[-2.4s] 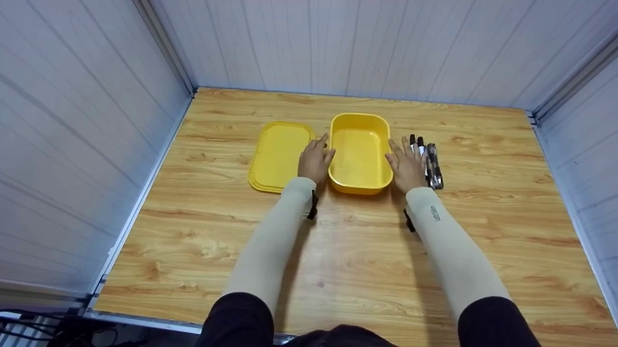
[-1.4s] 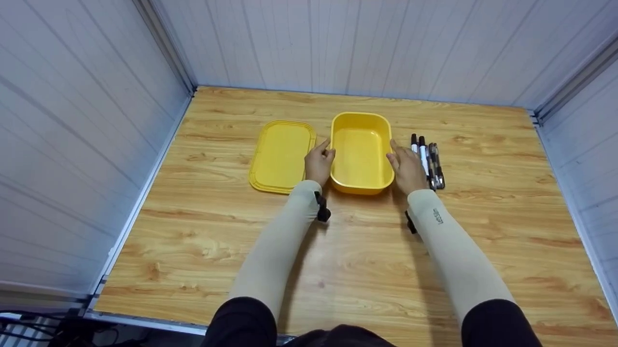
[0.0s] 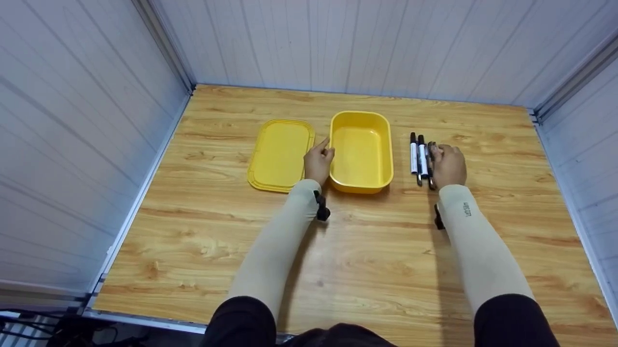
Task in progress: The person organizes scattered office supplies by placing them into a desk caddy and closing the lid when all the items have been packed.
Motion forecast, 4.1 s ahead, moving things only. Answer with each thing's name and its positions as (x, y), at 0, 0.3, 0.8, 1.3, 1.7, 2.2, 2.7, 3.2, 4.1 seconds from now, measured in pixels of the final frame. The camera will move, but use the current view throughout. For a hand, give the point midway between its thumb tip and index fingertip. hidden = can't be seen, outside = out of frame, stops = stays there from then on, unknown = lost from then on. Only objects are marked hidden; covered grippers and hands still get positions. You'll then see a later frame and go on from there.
right hand: (433, 146) (441, 155) (438, 160) (435, 162) (435, 163) (435, 165) (438, 164) (442, 164) (446, 160)

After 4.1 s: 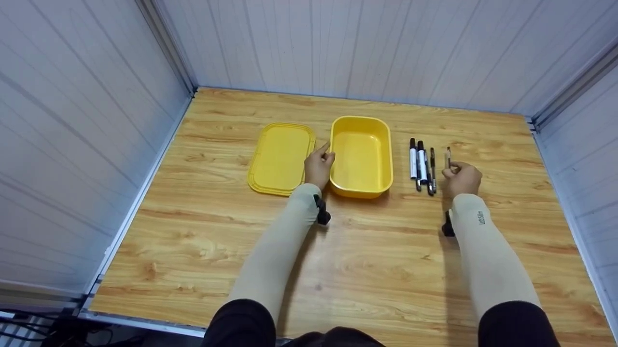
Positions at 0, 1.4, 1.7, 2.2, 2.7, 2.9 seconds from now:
clear pen with black cap: (449, 170) (449, 159) (450, 156) (445, 152) (441, 152) (439, 152)
right hand: (445, 166) (444, 155) (442, 151) (438, 145) (435, 147) (433, 146)

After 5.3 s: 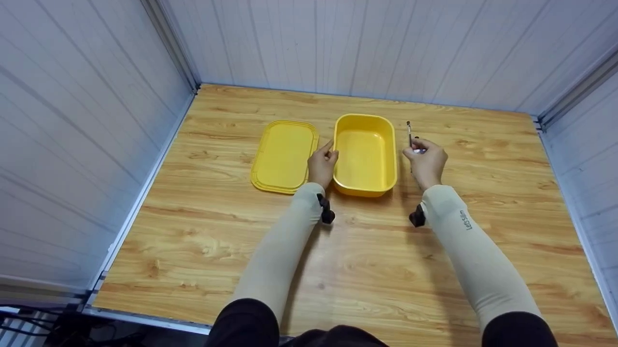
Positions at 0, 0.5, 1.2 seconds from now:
clear pen with black cap: (411, 147) (401, 146) (389, 145)
right hand: (404, 142) (395, 142) (384, 141)

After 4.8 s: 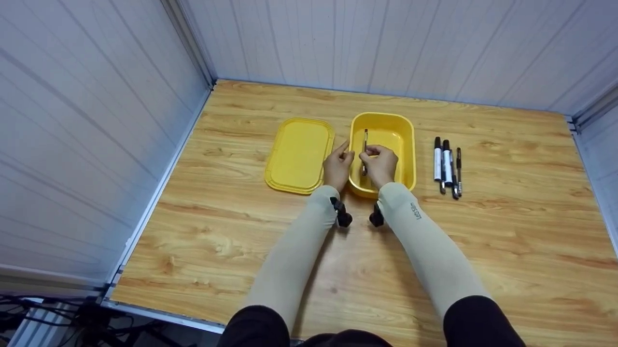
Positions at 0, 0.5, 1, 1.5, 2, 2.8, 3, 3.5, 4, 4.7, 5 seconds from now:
right hand: (360, 148) (357, 151) (355, 153) (354, 153) (354, 154) (353, 153) (354, 153) (354, 150) (357, 149) (367, 141) (375, 138)

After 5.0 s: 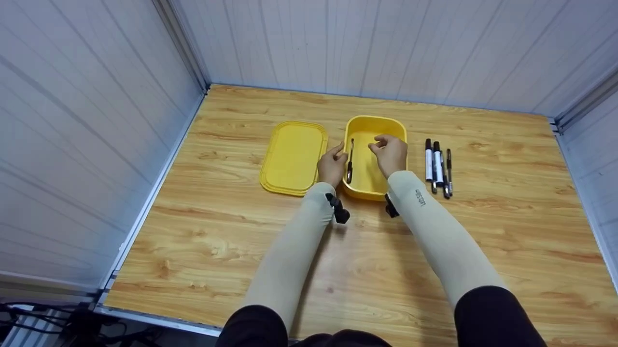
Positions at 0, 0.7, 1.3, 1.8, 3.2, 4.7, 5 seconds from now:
right hand: (368, 140) (397, 136) (422, 140) (450, 146) (446, 165) stops

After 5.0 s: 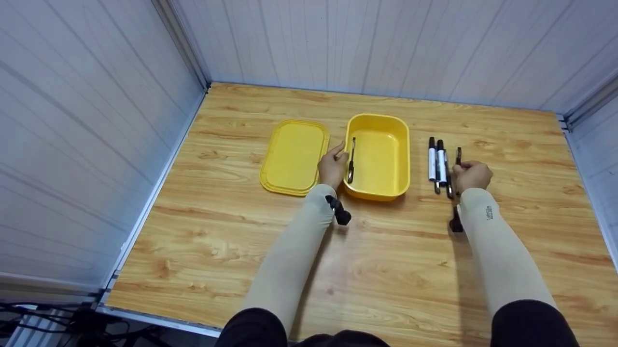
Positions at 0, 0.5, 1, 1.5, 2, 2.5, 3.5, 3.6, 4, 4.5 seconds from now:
black gel pen: (459, 171) (467, 170) (462, 164) (463, 159) (465, 157) (464, 155) (454, 156) (453, 156) (448, 155) (440, 154)
right hand: (454, 163) (462, 161) (458, 155) (459, 153) (462, 149) (460, 147) (450, 148) (449, 147) (443, 147) (434, 146)

